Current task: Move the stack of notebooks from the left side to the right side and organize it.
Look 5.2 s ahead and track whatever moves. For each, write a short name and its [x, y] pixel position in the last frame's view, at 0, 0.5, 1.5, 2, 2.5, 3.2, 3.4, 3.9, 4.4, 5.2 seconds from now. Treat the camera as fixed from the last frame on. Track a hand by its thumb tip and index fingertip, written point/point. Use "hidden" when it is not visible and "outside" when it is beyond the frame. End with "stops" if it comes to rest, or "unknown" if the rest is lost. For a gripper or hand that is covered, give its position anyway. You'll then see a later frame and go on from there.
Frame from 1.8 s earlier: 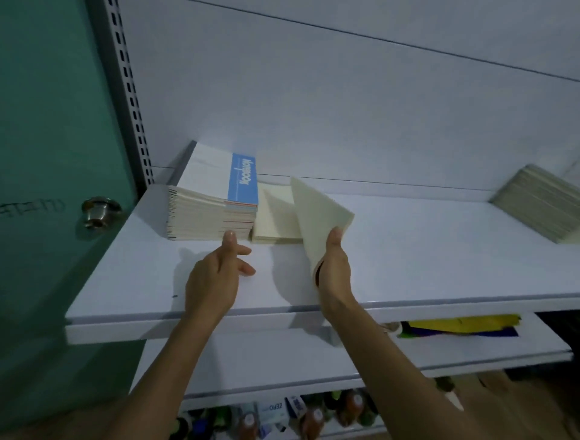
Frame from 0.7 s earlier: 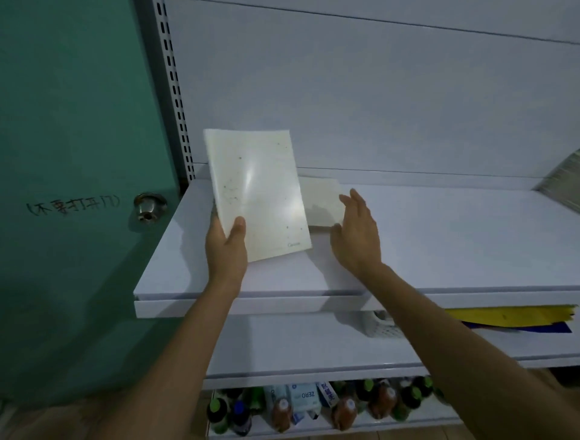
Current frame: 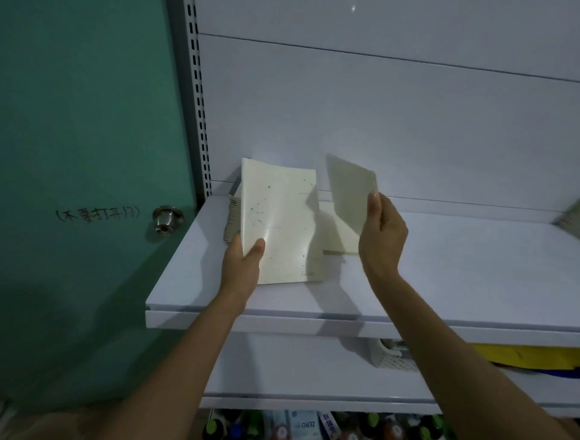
cream patterned notebook: [282, 222] [268, 208] [542, 298] outside outside outside outside outside hidden hidden
cream patterned notebook: [352, 195] [297, 228] outside outside outside outside outside outside outside outside
left hand: [260, 238]/[257, 223] [284, 251]/[269, 236] [561, 382]/[553, 354] outside outside outside outside outside outside outside
right hand: [376, 194]/[359, 195] [283, 283]/[283, 272] outside outside outside outside outside outside outside outside

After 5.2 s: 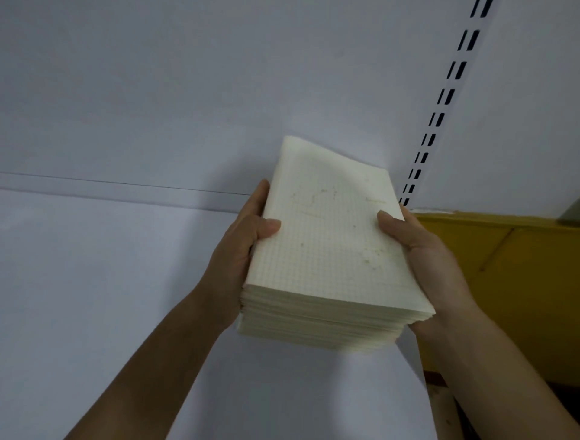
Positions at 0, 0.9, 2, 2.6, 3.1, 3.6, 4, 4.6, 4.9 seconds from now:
cream patterned notebook: [331, 231] [312, 218] hidden hidden hidden hidden hidden hidden hidden
left hand: [277, 227]/[289, 189] [237, 217]/[197, 155] outside outside outside outside outside outside outside
right hand: [377, 218]/[370, 196] [325, 176]/[358, 143] outside outside outside outside outside outside outside

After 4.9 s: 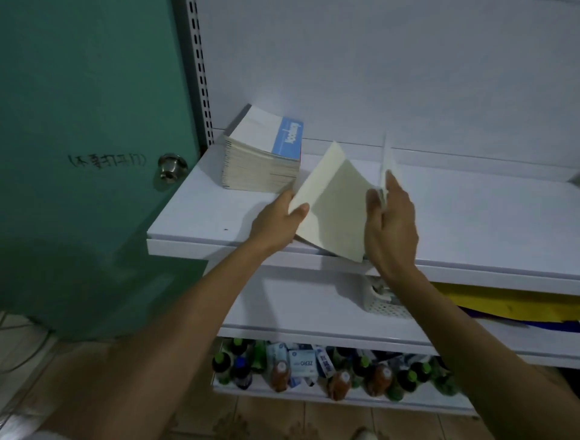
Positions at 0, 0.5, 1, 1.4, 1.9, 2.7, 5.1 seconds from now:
cream notebook: [335, 204] [304, 195] [325, 196] [485, 246] outside outside hidden
cream constellation notebook: [387, 177] [344, 201] [383, 232] outside outside outside outside
left hand: [303, 200]/[301, 202] [320, 213]/[301, 201] [340, 242]/[336, 234] outside outside outside unknown
right hand: [369, 190]/[384, 175] [301, 231]/[325, 206] [337, 268]/[350, 234] outside outside outside outside

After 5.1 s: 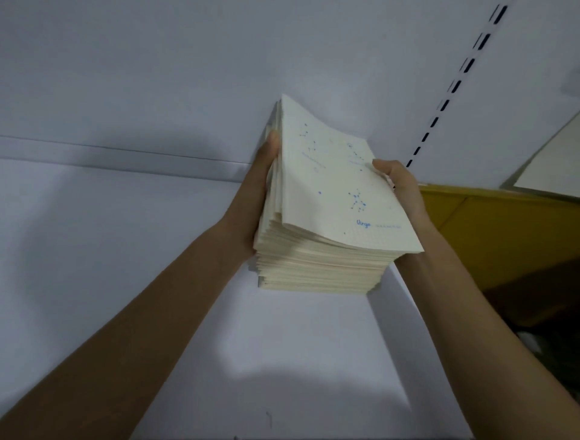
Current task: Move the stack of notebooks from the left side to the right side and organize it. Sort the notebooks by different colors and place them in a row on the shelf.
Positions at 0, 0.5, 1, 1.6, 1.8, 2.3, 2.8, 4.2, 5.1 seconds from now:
cream constellation notebook: [337, 181] [313, 183] [317, 180] [299, 182] [302, 181] [313, 189] [313, 189] hidden hidden
stack of cream notebooks: [322, 254] [303, 256] [303, 253] [288, 255] [289, 251] [338, 199] stops
right hand: [371, 167]/[361, 172] [343, 163]/[332, 169] [352, 158]/[332, 170] [331, 162]/[331, 158] [334, 158]/[331, 158] [310, 132]/[329, 84] unknown

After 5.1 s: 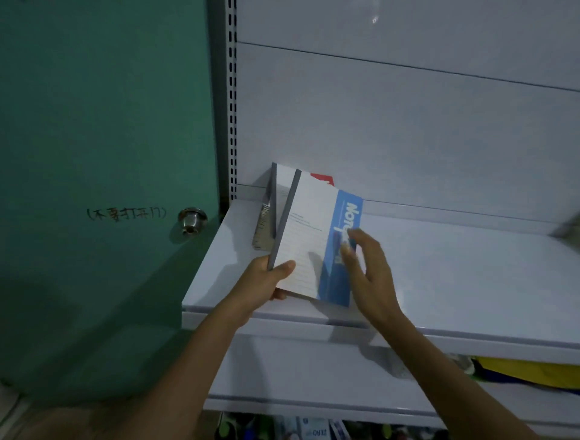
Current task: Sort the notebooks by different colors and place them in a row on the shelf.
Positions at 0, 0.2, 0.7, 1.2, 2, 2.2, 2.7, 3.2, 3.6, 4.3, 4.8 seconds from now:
blue-striped notebook: [317, 238] [303, 221] [290, 217] [434, 261] [471, 266] [460, 262] [465, 253] [458, 248] [458, 247] [464, 248] [464, 248]
red-striped notebook: [304, 176] [304, 176] [346, 241] [558, 300] outside [562, 270] [538, 253] [530, 252] [530, 252] [531, 257] [531, 257]
left hand: [292, 259]/[297, 256] [279, 253]/[284, 248] [273, 250]/[275, 244] [431, 286]/[438, 282] [481, 276]/[458, 263] [457, 257]/[443, 238] [481, 263]/[471, 252] [485, 260]/[459, 254] [486, 261]/[460, 253] [432, 294]/[420, 284] [296, 259]/[306, 258]
right hand: [343, 247]/[347, 229] [357, 221]/[351, 236] [358, 246]/[360, 248] [555, 317]/[553, 315] outside [579, 274]/outside [540, 261]/[552, 262] [537, 258]/[538, 252] [532, 259]/[540, 258] [459, 298]/[453, 276] [311, 233]/[318, 200]

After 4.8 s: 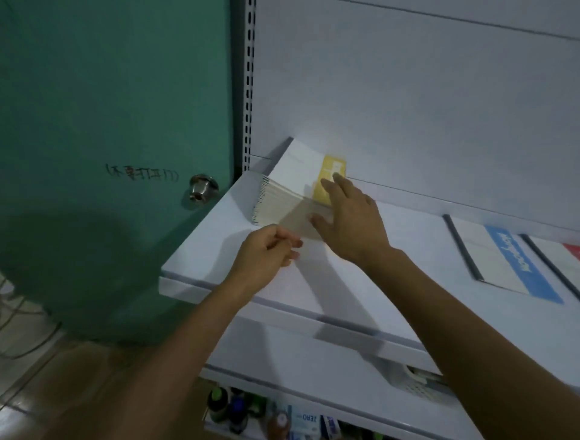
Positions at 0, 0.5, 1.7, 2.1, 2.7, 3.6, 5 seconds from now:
yellow-striped notebook: [308, 174] [319, 199] [406, 220] [401, 230] [408, 232] [429, 234] [429, 234]
red-striped notebook: hidden [297, 147] [486, 198] [557, 227] outside outside outside
left hand: [288, 241]/[299, 241] [245, 188]/[288, 215] [389, 237]/[377, 214] [402, 241]/[383, 212] [492, 254]/[483, 234] [549, 288]/[530, 268] [458, 263]/[450, 253]
right hand: [310, 214]/[325, 178] [295, 238]/[302, 204] [498, 228]/[509, 219] [572, 250]/outside outside outside [453, 262]/[445, 248]

